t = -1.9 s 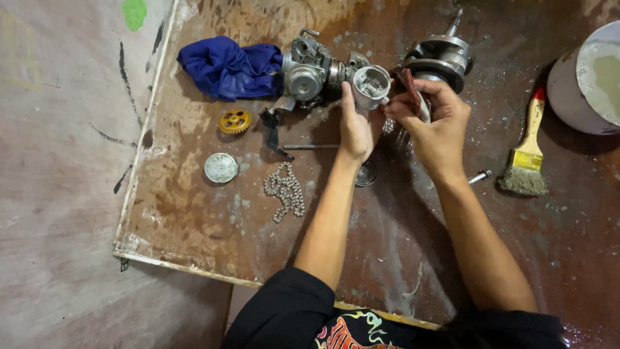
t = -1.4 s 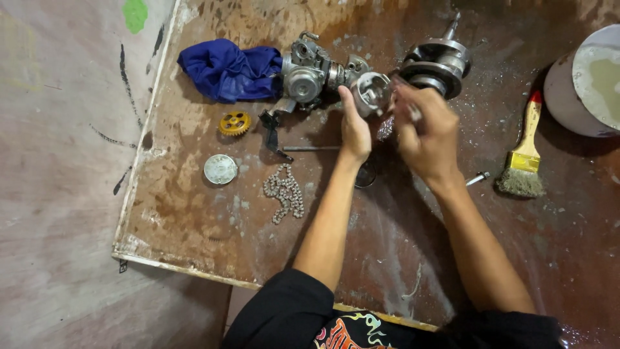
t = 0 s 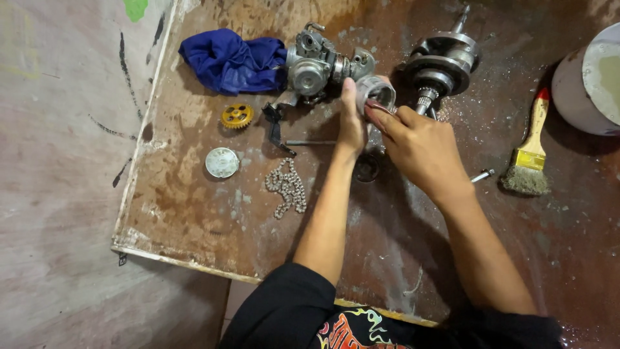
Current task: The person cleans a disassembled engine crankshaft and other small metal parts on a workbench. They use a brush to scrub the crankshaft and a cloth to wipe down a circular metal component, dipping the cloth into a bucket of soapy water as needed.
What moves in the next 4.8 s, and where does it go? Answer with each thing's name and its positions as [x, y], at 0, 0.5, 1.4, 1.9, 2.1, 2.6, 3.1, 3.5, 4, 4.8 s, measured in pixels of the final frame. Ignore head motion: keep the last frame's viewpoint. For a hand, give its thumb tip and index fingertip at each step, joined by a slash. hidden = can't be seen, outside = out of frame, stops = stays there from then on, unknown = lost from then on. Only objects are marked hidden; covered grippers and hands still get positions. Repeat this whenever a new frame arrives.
folded red-and-white sandpaper: [376, 107] [384, 113] [371, 119] [387, 109] [379, 111] [387, 102] [388, 97] [379, 104] [389, 105] [400, 101]
left hand: [344, 80]/[384, 85] [343, 87]/[383, 88] [352, 87]/[388, 100] [349, 87]/[385, 94] [343, 83]/[381, 87] [354, 83]/[389, 93] [350, 77]/[380, 90] stops
right hand: [386, 130]/[373, 111] [383, 142]/[381, 104] [376, 142]/[366, 116] [382, 126]/[379, 104] [383, 131]/[372, 103] [391, 122]/[389, 99] [387, 121]/[383, 96] [392, 123]/[378, 101] [391, 129]/[387, 107] [401, 122]/[392, 97]

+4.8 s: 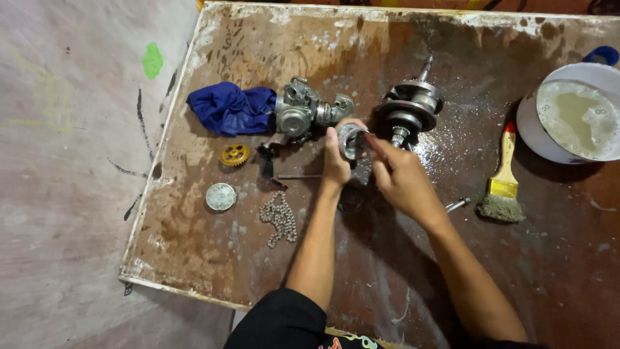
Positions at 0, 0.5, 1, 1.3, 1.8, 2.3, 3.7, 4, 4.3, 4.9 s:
folded red-and-white sandpaper: [371, 143] [365, 154] [360, 153] [359, 157] [359, 161] [355, 160] [358, 147] [368, 139] [363, 141] [361, 139]
right hand: [373, 161]/[364, 140] [368, 171]/[371, 164] [365, 173]/[357, 152] [362, 176]/[363, 165] [360, 176]/[364, 168] [359, 176]/[353, 158] [359, 165]/[356, 147] [366, 160]/[364, 141] [363, 162]/[359, 140] [359, 160]/[361, 150]

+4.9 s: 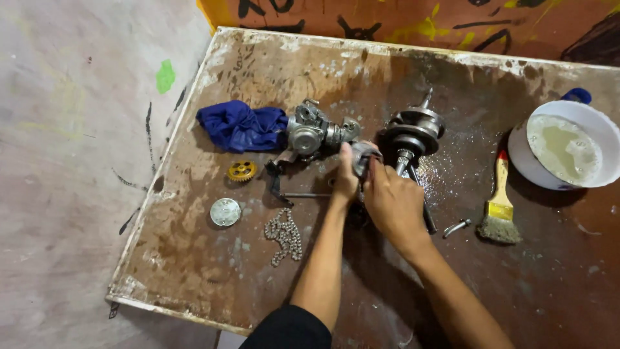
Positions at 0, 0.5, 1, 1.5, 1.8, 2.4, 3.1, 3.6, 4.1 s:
silver metal piston: [364, 158] [374, 164] [360, 164] [357, 161] [360, 167] [367, 162] [364, 149] [360, 163] [365, 173]
folded red-and-white sandpaper: [373, 161] [376, 173] [364, 173] [352, 173] [357, 180] [376, 166] [387, 164] [368, 159] [375, 157]
left hand: [341, 146]/[371, 154] [351, 152]/[379, 162] [339, 149]/[366, 158] [335, 151]/[363, 158] [341, 155]/[363, 157] [352, 157]/[368, 152] [360, 156]/[361, 131] [355, 157]/[369, 153] [352, 151]/[375, 165]
right hand: [370, 181]/[372, 171] [387, 191]/[381, 181] [370, 187]/[369, 185] [359, 196]/[349, 180] [365, 199]/[353, 181] [376, 182]/[371, 167] [393, 169]/[377, 162] [375, 171]/[370, 152] [385, 170]/[376, 160]

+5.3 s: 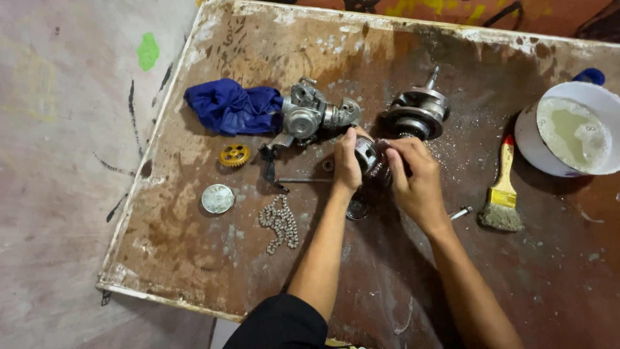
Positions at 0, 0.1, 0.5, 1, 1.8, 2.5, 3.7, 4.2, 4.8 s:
folded red-and-white sandpaper: [384, 146] [380, 150] [375, 154] [377, 160] [384, 158] [380, 169] [380, 171] [385, 153] [373, 151]
left hand: [350, 130]/[369, 146] [348, 132]/[368, 147] [348, 135]/[366, 142] [354, 141]/[371, 145] [345, 142]/[363, 147] [350, 140]/[363, 149] [347, 137]/[360, 146] stops
right hand: [388, 152]/[385, 143] [382, 157]/[380, 147] [381, 161]/[381, 155] [383, 163]/[383, 157] [388, 162]/[388, 157] [387, 170]/[381, 161] [388, 174]/[385, 168] [388, 157]/[393, 160] [376, 158]/[382, 158]

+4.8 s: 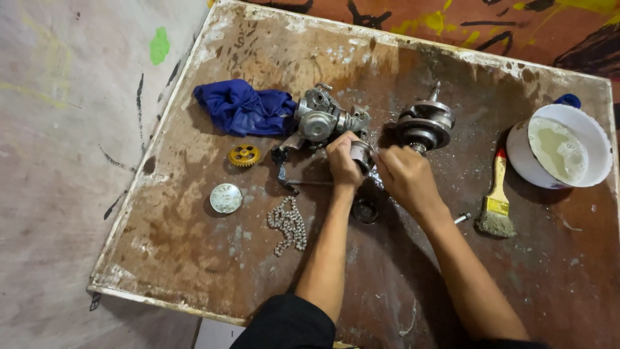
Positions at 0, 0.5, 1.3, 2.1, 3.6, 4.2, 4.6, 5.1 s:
silver metal piston: [361, 156] [358, 147] [362, 143] [363, 153] [367, 155] [354, 151] [347, 156] [351, 152]
folded red-and-white sandpaper: [375, 153] [391, 145] [410, 148] [378, 148] [543, 125] [366, 139] [354, 156] [361, 151]
left hand: [346, 139]/[357, 149] [336, 129]/[356, 135] [364, 147]/[369, 131] [360, 144]/[370, 139] [340, 131]/[377, 152] [335, 135]/[361, 140] [328, 136]/[354, 140] [336, 136]/[358, 142]
right hand: [377, 160]/[383, 161] [395, 153]/[396, 150] [397, 158]/[406, 149] [381, 162]/[382, 152] [545, 144]/[550, 137] [357, 164]/[351, 145] [360, 169]/[353, 150] [362, 170]/[354, 152]

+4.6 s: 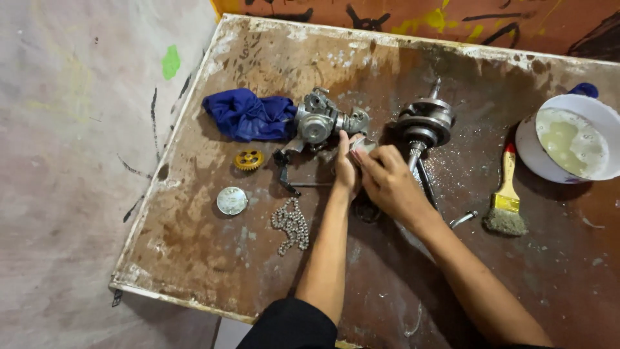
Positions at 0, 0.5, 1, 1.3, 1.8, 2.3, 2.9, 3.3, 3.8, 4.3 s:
silver metal piston: [358, 150] [362, 147] [364, 144] [364, 149] [363, 144] [366, 144] [368, 142] [360, 147] [367, 141] [374, 139]
folded red-and-white sandpaper: [363, 148] [370, 144] [378, 128] [379, 129] [366, 145] [385, 124] [378, 135] [366, 140] [385, 129] [386, 133]
left hand: [339, 131]/[365, 134] [347, 131]/[369, 137] [347, 129]/[371, 136] [348, 129]/[377, 132] [344, 128]/[369, 139] [345, 127]/[372, 139] [358, 129]/[379, 131] [348, 130]/[380, 135] [352, 135]/[377, 134] [360, 124]/[384, 129]
right hand: [369, 161]/[362, 142] [372, 162]/[363, 144] [376, 155]/[367, 137] [379, 151]/[373, 133] [374, 156]/[367, 137] [385, 146]/[382, 128] [382, 148]/[384, 142] [381, 151]/[380, 128] [389, 140]/[394, 138] [391, 146]/[392, 137]

